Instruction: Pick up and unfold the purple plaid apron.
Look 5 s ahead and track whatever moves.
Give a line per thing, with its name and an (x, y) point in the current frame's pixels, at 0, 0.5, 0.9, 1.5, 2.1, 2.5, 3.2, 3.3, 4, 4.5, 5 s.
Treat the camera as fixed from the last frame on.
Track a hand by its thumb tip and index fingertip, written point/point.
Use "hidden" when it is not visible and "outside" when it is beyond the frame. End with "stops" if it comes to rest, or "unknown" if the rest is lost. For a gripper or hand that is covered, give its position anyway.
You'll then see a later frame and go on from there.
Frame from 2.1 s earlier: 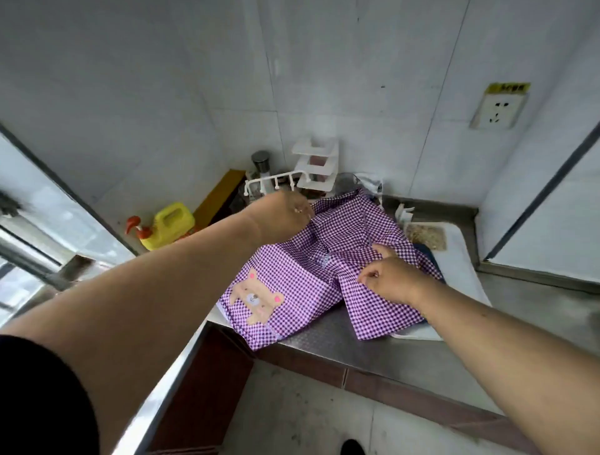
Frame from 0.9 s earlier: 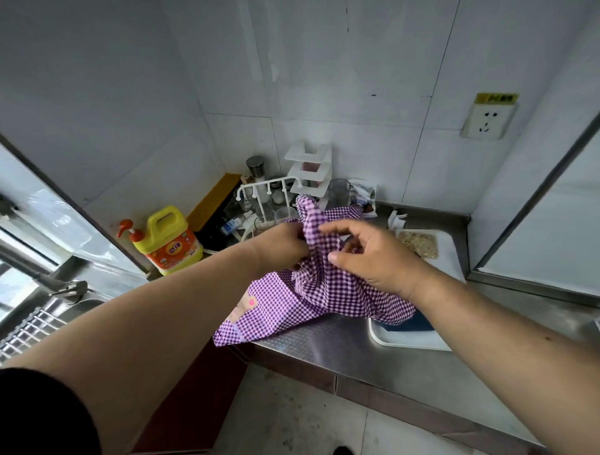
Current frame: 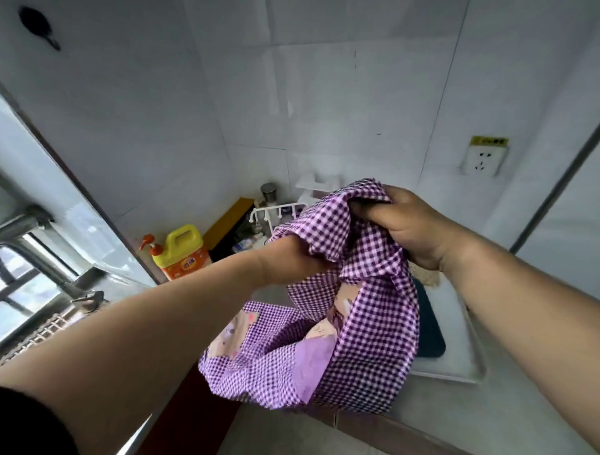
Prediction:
purple plaid apron: (337, 314) (302, 329) (236, 396) (242, 368) (190, 377) (168, 400) (169, 430) (169, 429) (150, 406) (171, 403) (172, 419)
left hand: (328, 260)/(331, 240) (238, 186)/(244, 190) (256, 239)/(255, 271) (185, 299)/(163, 288) (95, 326)/(84, 304) (183, 343)/(194, 316) (113, 283)/(120, 307) (107, 284)/(108, 311) (98, 256)/(134, 267) (100, 269)/(119, 295) (105, 262)/(136, 275)
right hand: (348, 206)/(339, 197) (348, 262)/(346, 247) (212, 303)/(224, 302) (285, 304)/(279, 274) (242, 273)/(254, 278) (174, 291)/(181, 292) (278, 369)/(308, 348) (283, 365)/(313, 353) (220, 370)/(201, 346) (248, 292)/(257, 302) (231, 301)/(230, 284)

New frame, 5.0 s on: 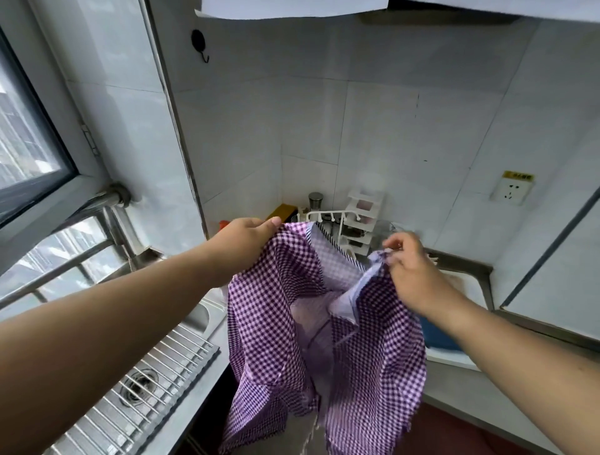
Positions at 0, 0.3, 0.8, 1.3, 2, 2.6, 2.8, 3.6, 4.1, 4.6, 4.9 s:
purple plaid apron: (323, 338) (325, 355) (339, 340) (339, 330) (328, 357) (293, 427) (302, 447) outside outside outside outside
left hand: (282, 216)/(287, 233) (322, 239)/(307, 260) (271, 288)/(268, 294) (234, 260)/(232, 279) (291, 269)/(278, 292) (327, 346)/(320, 352) (342, 342)/(336, 353) (399, 438)/(400, 441) outside outside outside
right hand: (372, 255)/(369, 243) (318, 269)/(327, 278) (365, 229)/(383, 255) (388, 244)/(402, 263) (376, 312)/(368, 307) (341, 354)/(350, 346) (363, 382)/(389, 362) outside outside outside outside

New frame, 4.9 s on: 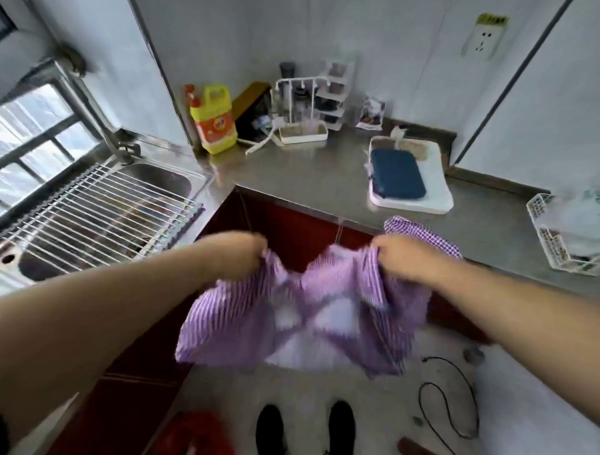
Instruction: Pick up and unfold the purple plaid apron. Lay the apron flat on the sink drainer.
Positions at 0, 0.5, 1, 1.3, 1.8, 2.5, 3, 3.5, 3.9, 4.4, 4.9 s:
purple plaid apron: (314, 305) (309, 303) (259, 287) (193, 270) (120, 244) (108, 218) (96, 212) (104, 231) (110, 236) (114, 231) (103, 222)
left hand: (248, 257)/(251, 256) (239, 281)/(248, 277) (129, 223)/(126, 266) (34, 204)/(43, 262) outside outside outside (2, 245)/outside (18, 304)/(13, 310) (49, 311)/(54, 314) outside
right hand: (382, 248)/(373, 252) (372, 276)/(363, 286) (272, 158)/(310, 185) (192, 123)/(238, 145) (128, 106)/(150, 120) (110, 139)/(118, 145) (50, 145)/(57, 131) (83, 227)/(93, 222) (94, 262)/(115, 251) (99, 238)/(111, 242) (113, 229)/(125, 223)

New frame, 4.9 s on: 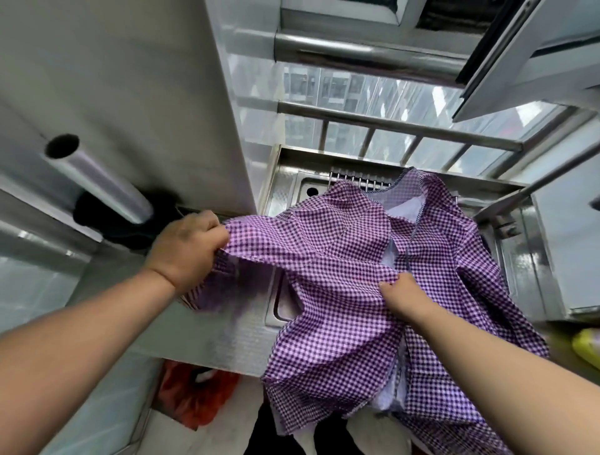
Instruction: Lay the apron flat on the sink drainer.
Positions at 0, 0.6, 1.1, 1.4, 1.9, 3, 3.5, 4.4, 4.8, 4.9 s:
purple plaid apron: (384, 296) (372, 290) (376, 292) (381, 295) (383, 299) (385, 303) (396, 309) (422, 304) (413, 299) (417, 300)
left hand: (216, 251)/(217, 250) (219, 285)/(201, 253) (206, 263)/(193, 240) (278, 322)/(266, 316) (291, 343)/(286, 350) (318, 370)/(340, 327) (361, 327)/(354, 305) (523, 272)/(532, 262) (483, 295)/(493, 280) (483, 298)/(478, 283)
right hand: (380, 284)/(393, 286) (384, 294)/(393, 297) (400, 308)/(401, 313) (385, 351)/(402, 351) (390, 352)/(395, 359) (410, 383)/(412, 380) (478, 321)/(468, 306) (532, 338)/(518, 338) (500, 347)/(496, 344) (499, 359)/(492, 352)

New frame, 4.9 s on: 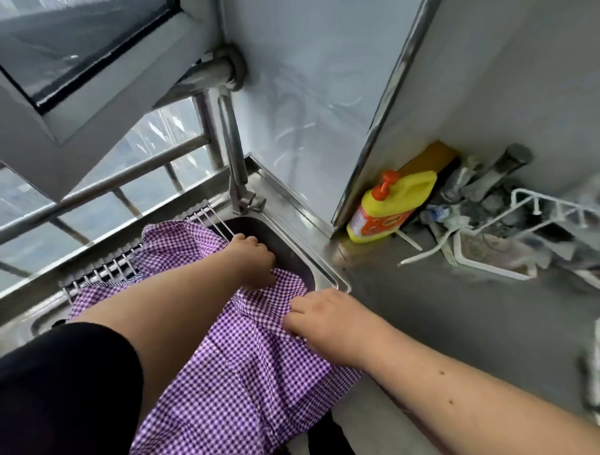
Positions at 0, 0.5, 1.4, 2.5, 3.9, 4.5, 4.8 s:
purple plaid apron: (225, 342) (234, 342) (248, 325) (235, 350) (241, 346) (234, 349) (223, 357)
left hand: (276, 277)/(269, 263) (289, 262)/(297, 264) (260, 249)/(264, 239) (244, 355)/(214, 308) (265, 348)/(231, 310) (255, 348)/(221, 310) (221, 344)/(193, 312)
right hand: (299, 334)/(296, 329) (326, 305)/(324, 285) (356, 282)/(354, 269) (311, 317)/(331, 317) (341, 308)/(346, 316) (343, 337)/(349, 328) (294, 369)/(287, 342)

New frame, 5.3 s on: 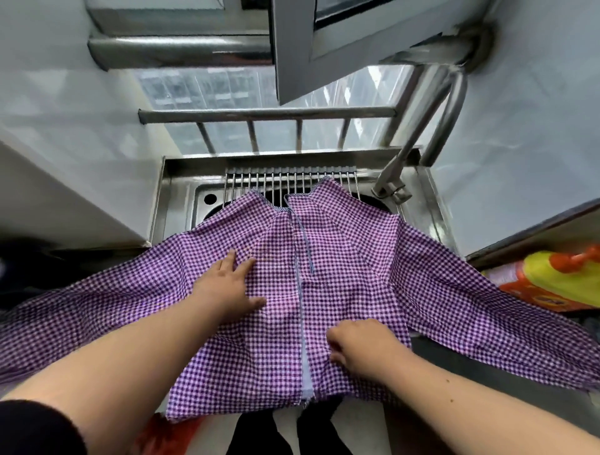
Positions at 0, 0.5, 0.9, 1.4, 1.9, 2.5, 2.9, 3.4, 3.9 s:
purple plaid apron: (295, 300) (286, 299) (284, 297) (277, 296) (261, 295) (261, 301) (273, 300) (285, 304) (288, 297)
left hand: (269, 299)/(251, 252) (213, 281)/(202, 261) (189, 303)/(156, 265) (145, 311)/(129, 315) (130, 342)/(88, 309) (73, 336)/(77, 328) (174, 281)/(173, 274) (217, 232)/(210, 227) (209, 230)/(207, 233)
right hand: (327, 353)/(333, 344) (289, 332)/(274, 300) (287, 331)/(273, 292) (255, 314)/(243, 283) (207, 312)/(197, 281) (233, 306)/(226, 271) (284, 252)/(280, 241) (352, 220)/(359, 201) (359, 214)/(358, 221)

